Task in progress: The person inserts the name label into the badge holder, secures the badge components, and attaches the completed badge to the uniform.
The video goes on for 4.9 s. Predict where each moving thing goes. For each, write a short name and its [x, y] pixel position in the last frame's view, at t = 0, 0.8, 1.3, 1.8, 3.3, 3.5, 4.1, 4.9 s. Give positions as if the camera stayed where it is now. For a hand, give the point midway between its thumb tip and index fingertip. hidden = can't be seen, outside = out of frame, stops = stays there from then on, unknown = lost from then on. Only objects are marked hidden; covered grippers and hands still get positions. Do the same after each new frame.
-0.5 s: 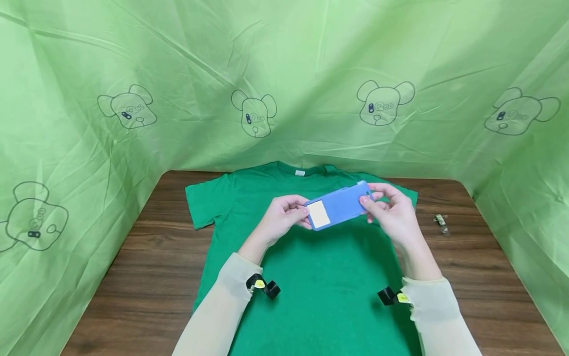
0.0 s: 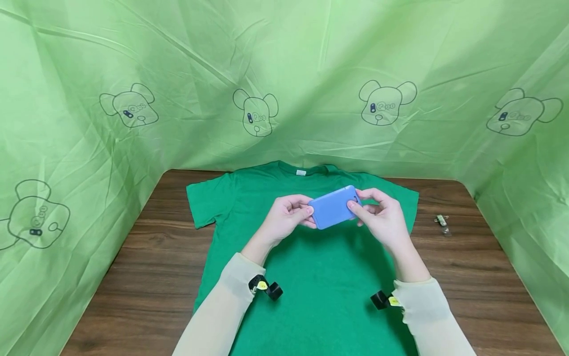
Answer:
left hand: [314, 209] [314, 208] [320, 207] [327, 215] stops
right hand: [352, 200] [351, 201] [352, 199] [344, 202] [386, 199] [412, 203] [443, 214] [442, 219]

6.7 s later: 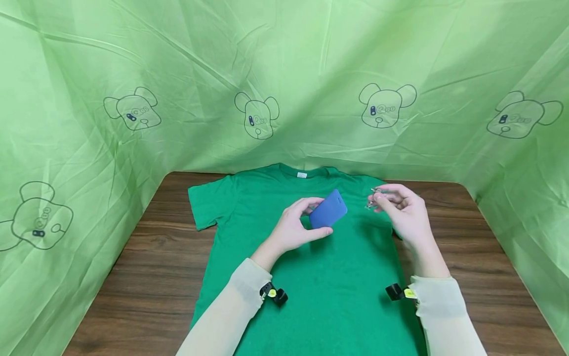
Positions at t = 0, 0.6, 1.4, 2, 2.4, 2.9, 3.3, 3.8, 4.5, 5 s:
metal badge clip with clear strap: [373, 196] [368, 198] [363, 201] [362, 200] stops
right hand: [376, 193] [368, 197] [363, 201] [361, 202] [357, 201] [354, 204] [354, 204] [354, 204] stops

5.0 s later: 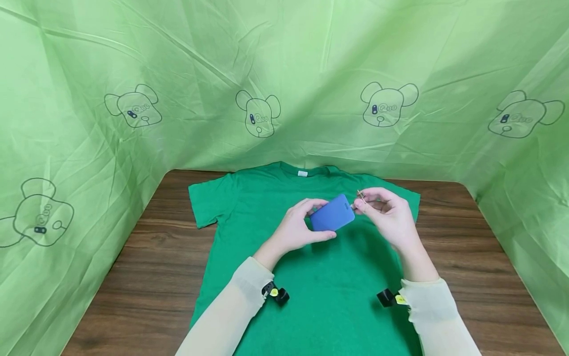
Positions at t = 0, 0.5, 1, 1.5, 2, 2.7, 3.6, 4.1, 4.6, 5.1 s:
blue badge holder: [333, 215] [333, 215] [333, 215] [333, 216] [336, 222] [337, 225] [333, 232] stops
metal badge clip with clear strap: [359, 198] [359, 196] [360, 195] [359, 196] [359, 192] [348, 197] [340, 205] [337, 208] stops
right hand: [358, 200] [358, 199] [360, 192] [353, 197] [356, 193] [350, 200] [342, 211] stops

